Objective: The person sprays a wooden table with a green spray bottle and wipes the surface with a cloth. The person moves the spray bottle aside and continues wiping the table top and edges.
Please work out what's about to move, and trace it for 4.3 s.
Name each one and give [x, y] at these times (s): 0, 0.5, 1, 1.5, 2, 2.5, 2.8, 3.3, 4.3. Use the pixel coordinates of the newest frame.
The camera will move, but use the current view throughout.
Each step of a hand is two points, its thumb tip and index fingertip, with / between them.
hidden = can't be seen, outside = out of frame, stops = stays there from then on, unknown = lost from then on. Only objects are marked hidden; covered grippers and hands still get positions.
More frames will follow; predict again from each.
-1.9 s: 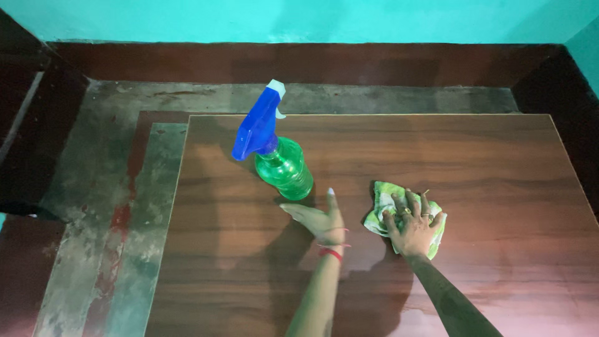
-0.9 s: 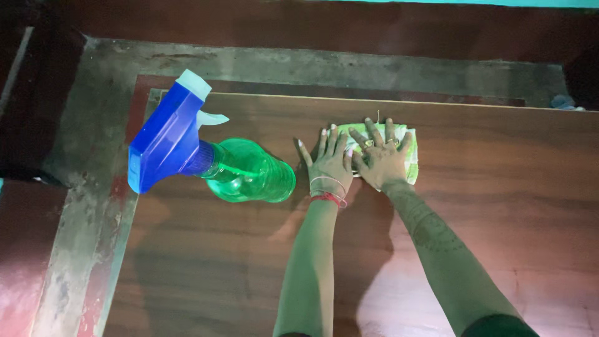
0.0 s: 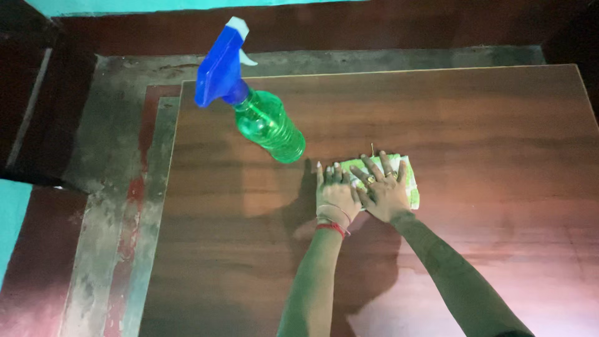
green and white cloth: [376, 180] [393, 210] [420, 169] [435, 114] [439, 123] [458, 177] [463, 207] [487, 250] [480, 122]
left hand: [353, 188]/[343, 170] [371, 228]/[364, 230] [411, 155]/[409, 139] [404, 122]/[404, 104] [418, 134]/[405, 113] [438, 200]/[429, 198] [445, 233]/[440, 227] [475, 272]/[471, 264] [458, 131]/[446, 106]
right hand: [358, 191]/[352, 166] [379, 228]/[369, 204] [423, 178]/[422, 164] [414, 122]/[414, 99] [420, 134]/[417, 108] [440, 195]/[431, 167] [452, 233]/[438, 200] [473, 291]/[451, 259] [462, 133]/[457, 107]

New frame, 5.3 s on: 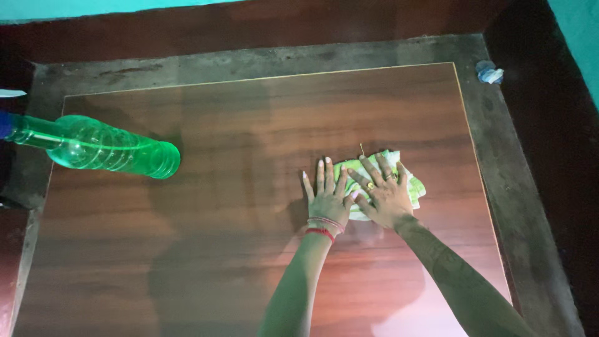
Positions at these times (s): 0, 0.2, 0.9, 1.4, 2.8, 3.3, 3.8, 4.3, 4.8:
green and white cloth: [373, 183] [376, 199] [409, 172] [398, 123] [443, 242] [357, 265] [269, 296] [324, 315] [399, 295]
left hand: [356, 195]/[343, 167] [362, 210]/[347, 180] [385, 176]/[386, 149] [382, 138]/[378, 112] [418, 253]/[426, 222] [351, 274]/[339, 247] [276, 312]/[265, 290] [330, 321]/[308, 300] [397, 294]/[369, 275]
right hand: [358, 199]/[349, 169] [361, 215]/[353, 186] [407, 181]/[401, 165] [387, 140]/[385, 110] [423, 259]/[436, 225] [348, 287]/[347, 249] [275, 334]/[257, 294] outside/[310, 312] [404, 335]/[384, 289]

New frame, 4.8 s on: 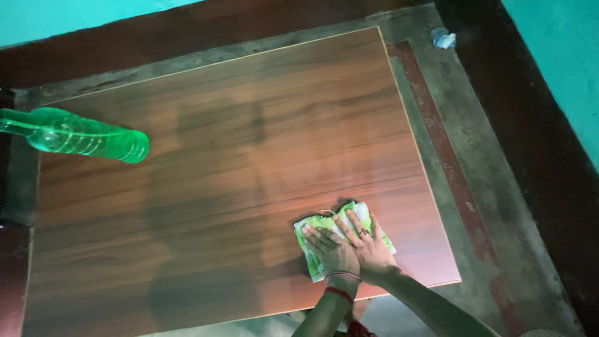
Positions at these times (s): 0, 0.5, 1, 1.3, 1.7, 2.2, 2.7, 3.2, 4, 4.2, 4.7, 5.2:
green and white cloth: [342, 237] [391, 225] [400, 219] [401, 210] [419, 176] [435, 166] [464, 240] outside outside outside outside outside
left hand: [344, 240]/[321, 226] [392, 226]/[370, 211] [403, 225]/[381, 201] [398, 219]/[387, 192] [398, 205]/[389, 180] [395, 202]/[372, 166] [416, 257]/[367, 190] outside/[438, 265] outside outside outside outside
right hand: [342, 264]/[324, 228] [388, 250]/[382, 211] [392, 244]/[396, 206] [398, 229]/[398, 197] [424, 196]/[434, 172] [438, 174]/[447, 153] [464, 240]/[476, 203] outside outside outside outside outside

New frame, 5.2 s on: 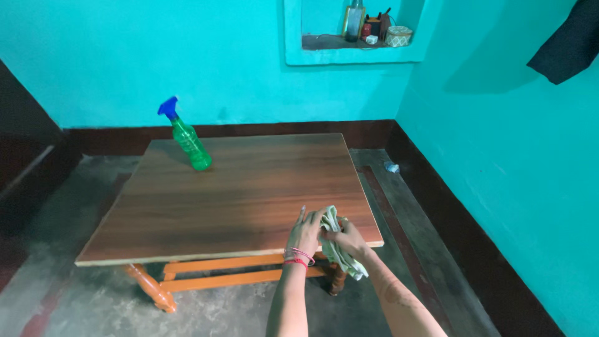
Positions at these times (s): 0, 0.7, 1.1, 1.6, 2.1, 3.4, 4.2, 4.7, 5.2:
green and white cloth: [337, 242] [341, 235] [337, 239] [339, 243] [354, 250] [390, 231] [354, 248] [366, 241] [351, 244]
left hand: [316, 229]/[324, 210] [316, 240]/[308, 223] [319, 233]/[313, 216] [321, 250]/[316, 228] [321, 243]/[313, 226] [330, 238]/[322, 224] [325, 243]/[317, 224] [333, 245]/[321, 227] [331, 242]/[323, 228]
right hand: [324, 233]/[326, 224] [341, 245]/[345, 232] [334, 254]/[333, 235] [338, 254]/[336, 241] [356, 254]/[358, 251] [387, 236]/[394, 227] [359, 247]/[356, 240] [364, 247]/[372, 231] [346, 251]/[354, 235]

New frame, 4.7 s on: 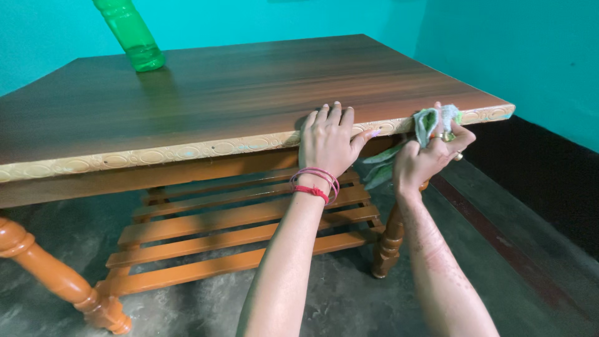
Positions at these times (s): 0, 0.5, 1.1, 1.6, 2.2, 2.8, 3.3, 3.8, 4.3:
green and white cloth: [427, 129] [404, 132] [396, 136] [376, 138] [387, 137] [378, 151] [368, 145] [367, 140] [357, 140]
left hand: [375, 131]/[346, 110] [371, 125]/[350, 110] [314, 104]/[292, 110] [315, 97]/[288, 119] [337, 126]/[308, 105] [327, 128]/[303, 107] [314, 127]/[289, 123] [266, 154]/[228, 124] [273, 141]/[234, 131]
right hand: [422, 144]/[439, 105] [394, 151]/[412, 109] [391, 149]/[402, 113] [374, 149]/[379, 114] [390, 152]/[388, 114] [379, 164]/[382, 130] [369, 159]/[373, 126] [365, 150]/[372, 121] [366, 146]/[361, 121]

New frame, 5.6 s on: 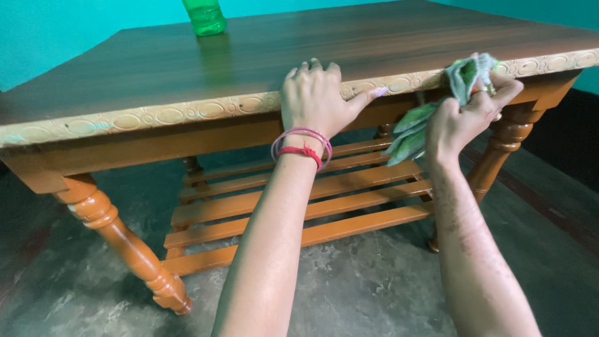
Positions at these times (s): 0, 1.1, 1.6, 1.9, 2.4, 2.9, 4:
green and white cloth: [461, 84] [385, 110] [381, 90] [358, 98] [296, 111] [299, 93] [280, 103]
left hand: [382, 92]/[331, 88] [289, 73]/[271, 70] [298, 72]/[274, 82] [297, 73]/[273, 85] [274, 82]/[265, 72] [209, 83]/[191, 77] [221, 91]/[214, 67]
right hand: [458, 102]/[463, 68] [386, 116]/[387, 87] [378, 108]/[387, 62] [357, 113]/[361, 68] [304, 119]/[293, 90] [303, 110]/[301, 68] [283, 120]/[273, 90]

